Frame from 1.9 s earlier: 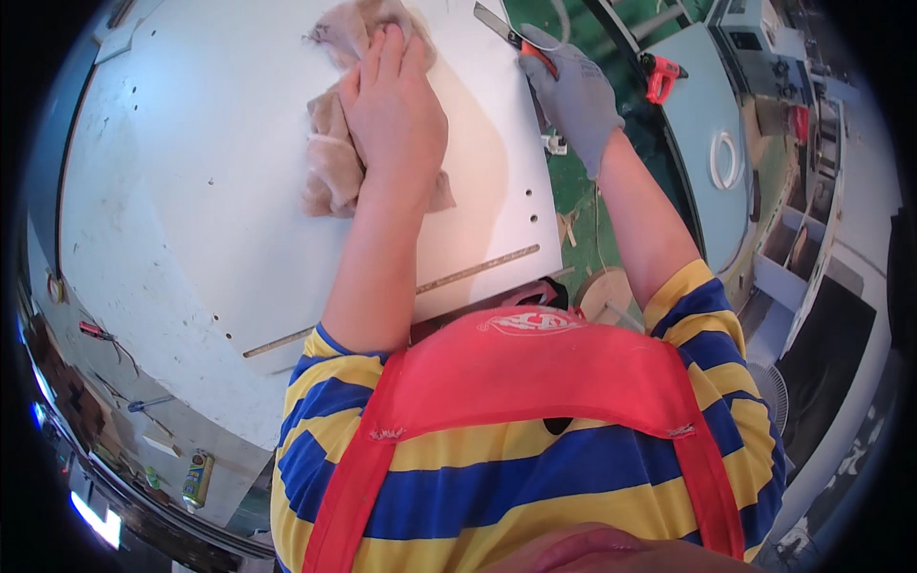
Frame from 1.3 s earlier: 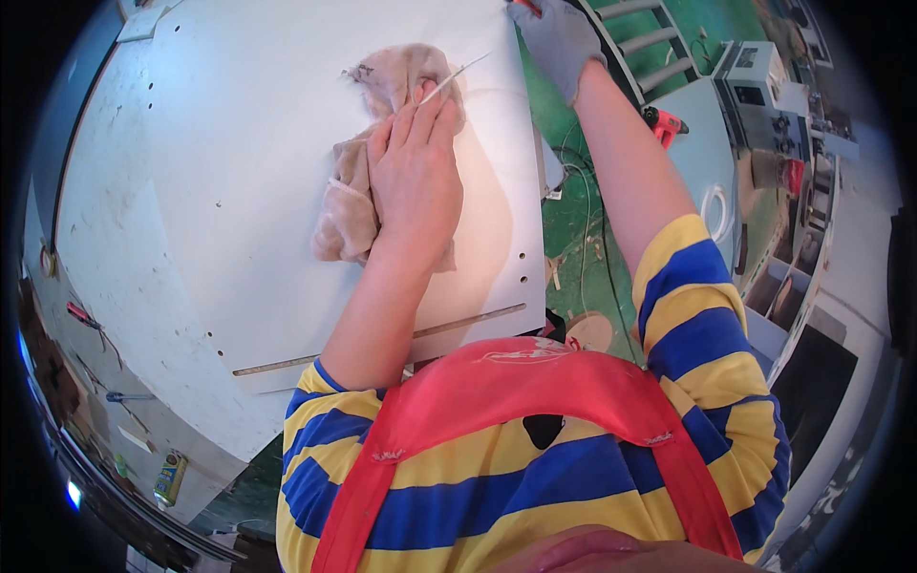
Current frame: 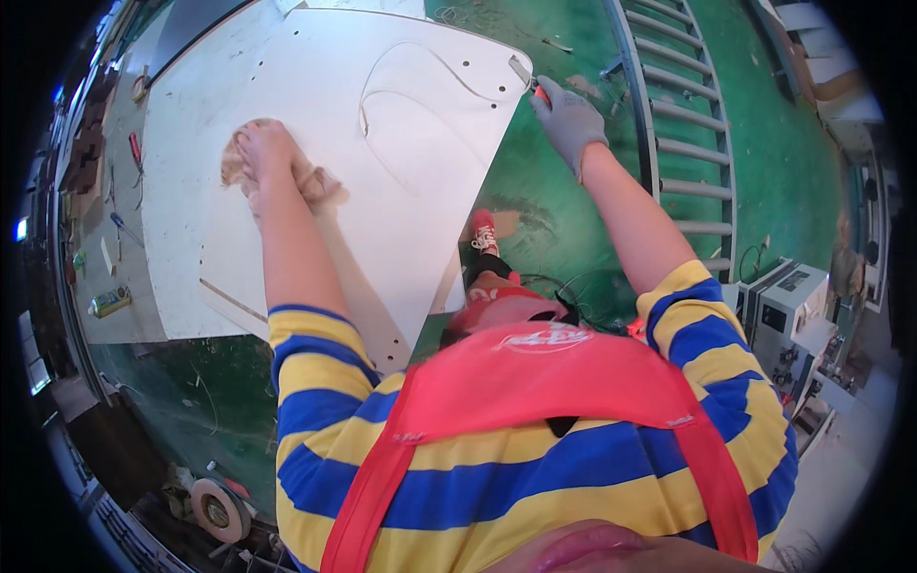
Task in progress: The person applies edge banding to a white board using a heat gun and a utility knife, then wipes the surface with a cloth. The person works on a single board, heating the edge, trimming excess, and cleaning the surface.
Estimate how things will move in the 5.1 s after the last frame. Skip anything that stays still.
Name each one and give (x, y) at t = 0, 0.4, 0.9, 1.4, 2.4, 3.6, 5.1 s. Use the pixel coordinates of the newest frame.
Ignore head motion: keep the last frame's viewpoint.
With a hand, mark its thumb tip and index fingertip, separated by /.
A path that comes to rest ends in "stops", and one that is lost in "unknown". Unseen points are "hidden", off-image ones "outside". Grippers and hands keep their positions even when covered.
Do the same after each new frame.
white board with holes and a groove: (358, 172) (370, 157) (375, 159) (380, 165) (374, 153) (349, 146) (362, 206)
beige cloth: (272, 169) (252, 155) (251, 168) (250, 167) (257, 160) (264, 155) (277, 276)
orange utility knife: (536, 89) (543, 107) (556, 94) (557, 91) (490, 45) outside hidden
thin white edge banding offcut: (387, 57) (386, 78) (409, 58) (406, 60) (412, 29) hidden hidden
left hand: (272, 122)/(248, 124) (262, 95)/(256, 99) (262, 97)/(235, 107) (260, 99)/(232, 109) (266, 100)/(237, 107) (270, 93)/(251, 98) (307, 267)/(298, 233)
right hand: (533, 97)/(540, 88) (543, 117)/(546, 97) (555, 103)/(556, 81) (558, 103)/(554, 80) (502, 50)/(479, 35) outside (497, 198)/(483, 181)

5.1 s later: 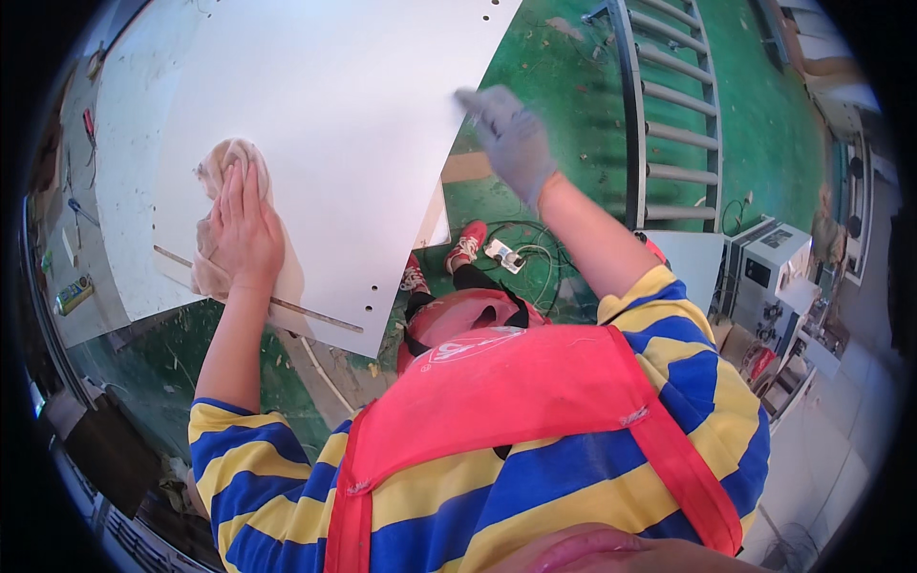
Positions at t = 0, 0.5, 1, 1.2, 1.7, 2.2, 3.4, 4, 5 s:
white board with holes and a groove: (322, 129) (328, 165) (362, 163) (359, 167) (357, 206) (352, 220) (388, 225) (362, 96) (372, 162)
beige cloth: (226, 218) (265, 209) (294, 192) (291, 194) (288, 194) (287, 198) (295, 200) (293, 213) (293, 213)
red heat gun: (652, 249) (652, 249) (652, 249) (652, 249) (652, 249) (652, 249) (652, 249) (652, 249) (693, 319)
left hand: (260, 204)/(250, 165) (323, 181)/(301, 141) (368, 166)/(340, 126) (368, 166)/(338, 127) (365, 155)/(337, 117) (364, 151)/(335, 113) (307, 151)/(285, 119) (275, 268)/(235, 249) (318, 246)/(277, 230)
right hand: (481, 112)/(465, 92) (527, 6)/outside (520, 145)/(504, 126) (521, 175)/(507, 156) (511, 176)/(499, 156) (493, 276)/(480, 256) (445, 174)/(458, 140) (603, 277)/(609, 284) (676, 341)/(674, 325)

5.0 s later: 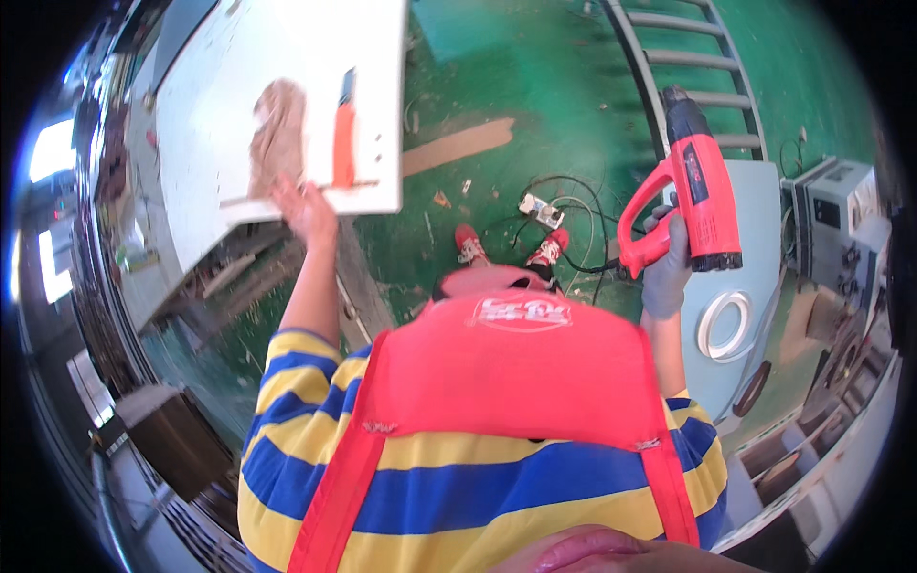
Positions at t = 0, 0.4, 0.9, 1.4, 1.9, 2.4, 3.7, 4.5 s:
white board with holes and a groove: (308, 93) (288, 179) (308, 158) (290, 165) (291, 160) (300, 198) stops
beige cloth: (278, 136) (278, 136) (294, 153) (291, 140) (297, 142) (300, 171) (261, 186) (331, 297)
red heat gun: (693, 186) (540, 224) (545, 210) (546, 203) (542, 203) (539, 208) (531, 216) (532, 211)
left hand: (310, 181)/(281, 173) (296, 196)/(273, 180) (310, 192)/(300, 169) (312, 189)/(295, 164) (312, 187)/(295, 166) (296, 189)/(293, 167) (234, 209)/(231, 210) (291, 281)/(286, 281)
right hand: (678, 219)/(675, 203) (581, 252)/(560, 249) (584, 230)/(559, 238) (588, 221)/(564, 229) (585, 224)/(559, 231) (576, 228)/(557, 234) (565, 239)/(546, 240) (563, 232)/(540, 233)

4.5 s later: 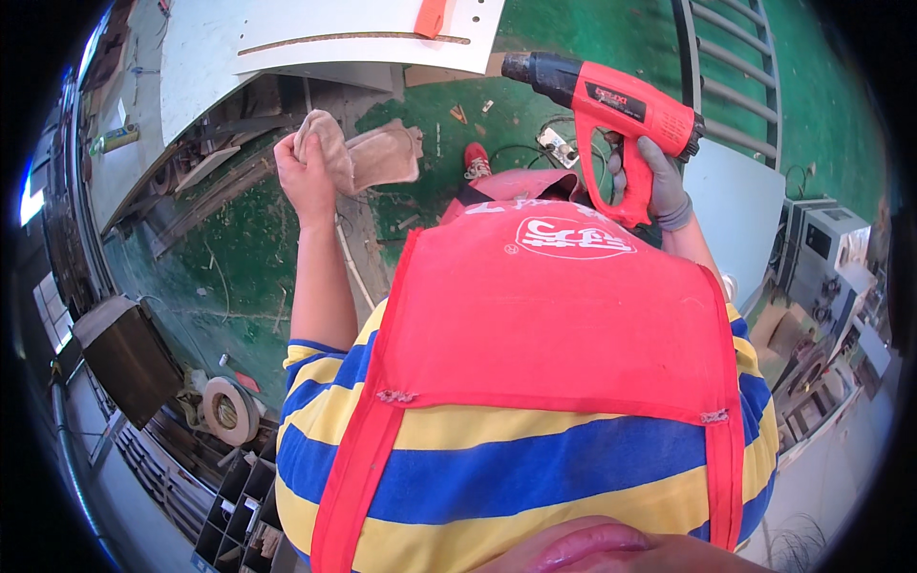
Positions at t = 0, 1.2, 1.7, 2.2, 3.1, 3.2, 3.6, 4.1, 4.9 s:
beige cloth: (358, 155) (430, 134) (460, 142) (458, 139) (474, 77) (475, 78) (476, 79) (479, 101) (497, 165)
red heat gun: (619, 107) (618, 109) (618, 109) (619, 110) (646, 134) (647, 134) (646, 132) (643, 137) (694, 158)
left hand: (310, 132)/(302, 135) (415, 116)/(411, 110) (446, 112)/(433, 108) (449, 120)/(443, 109) (485, 73)/(452, 45) (485, 73)/(453, 45) (488, 75)/(451, 46) (494, 83)/(464, 66) (490, 158)/(484, 154)
right hand: (644, 136)/(613, 134) (641, 140)/(615, 138) (639, 139)/(615, 137) (635, 140)/(612, 138) (669, 175)/(644, 174) (670, 175)/(644, 174) (671, 177)/(645, 175) (667, 177)/(643, 178) (660, 198)/(665, 185)

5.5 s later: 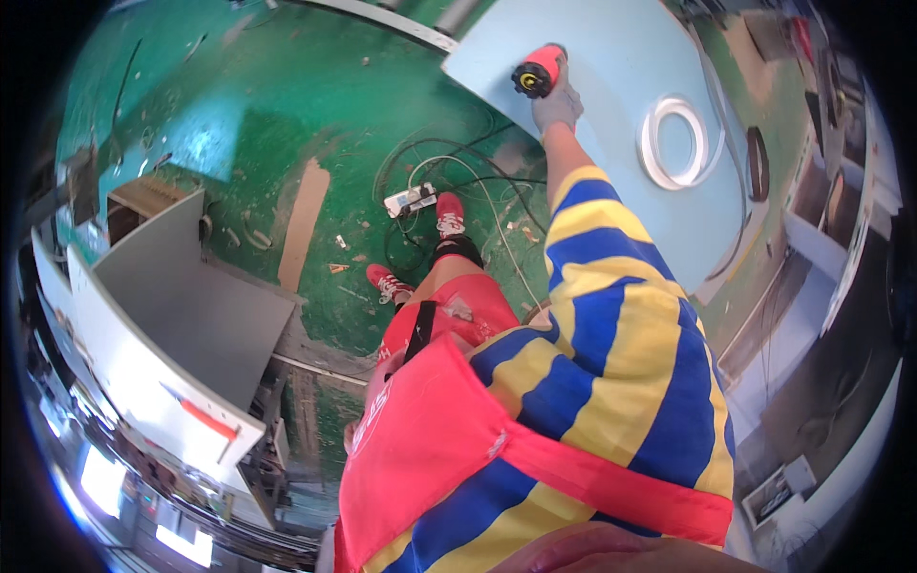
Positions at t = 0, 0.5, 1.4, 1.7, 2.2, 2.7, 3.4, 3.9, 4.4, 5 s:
white board with holes and a groove: (150, 380) (150, 380) (189, 422) (168, 409) (138, 396) (157, 348) (139, 351) (126, 363) (126, 352) (115, 345)
beige cloth: (345, 391) (301, 407) (221, 432) (225, 430) (181, 401) (115, 278) (123, 332) (166, 349) (144, 339) (138, 338)
orange utility knife: (203, 415) (203, 415) (203, 415) (193, 393) (91, 247) (79, 173) (94, 230) hidden hidden hidden
red heat gun: (539, 73) (498, 98) (498, 98) hidden hidden hidden hidden hidden hidden hidden
left hand: (360, 419)/(360, 421) (349, 424)/(351, 423) (206, 441)/(207, 433) (208, 436)/(211, 426) (165, 403)/(156, 409) (91, 230)/(82, 217) (103, 344)/(108, 356) (141, 370)/(147, 385) (119, 340)/(120, 351) (118, 341)/(117, 352)
right hand: (536, 93)/(566, 59) (374, 206)/(368, 196) (239, 426)/(231, 406) (203, 397)/(191, 379) (85, 247)/(82, 224) (72, 172)/(79, 169) (102, 238)/(109, 221) (98, 236)/(109, 236) (85, 254)/(82, 272) (76, 284)/(75, 299)

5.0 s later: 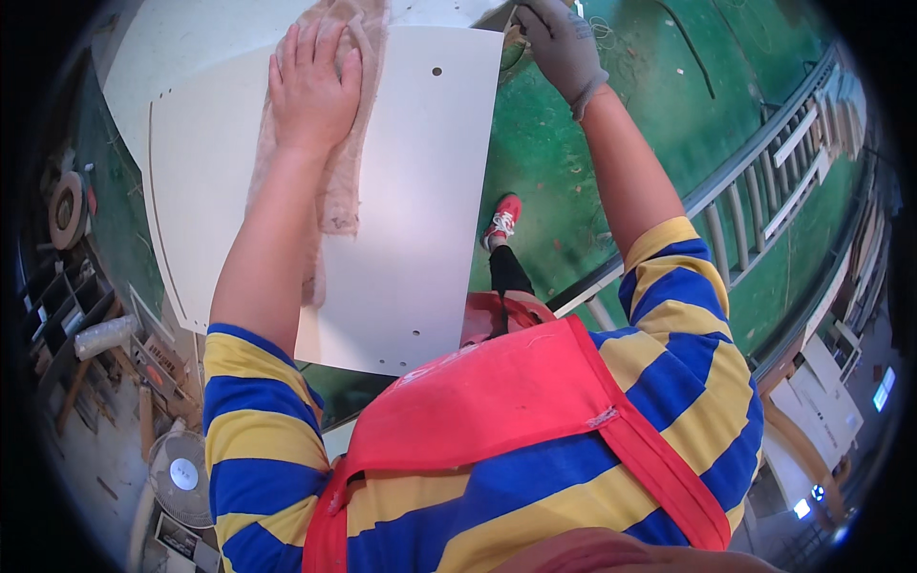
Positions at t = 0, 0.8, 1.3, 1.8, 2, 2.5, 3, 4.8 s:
white board with holes and a groove: (337, 201) (327, 200) (329, 197) (330, 208) (328, 205) (335, 209) (326, 189) (339, 139)
beige cloth: (332, 150) (329, 150) (327, 154) (330, 158) (330, 157) (329, 166) (310, 144) (354, 78)
left hand: (352, 54)/(339, 22) (346, 52)/(335, 20) (344, 53)/(333, 21) (342, 46)/(324, 21) (345, 39)/(329, 13) (350, 32)/(333, 13) (333, 10)/outside (428, 23)/outside
right hand: (523, 20)/outside (504, 166)/(469, 143) (520, 38)/(504, 18) (491, 211)/(462, 196) (514, 107)/(496, 82) (493, 268)/(469, 253) (483, 288)/(457, 277) (581, 213)/(579, 190)

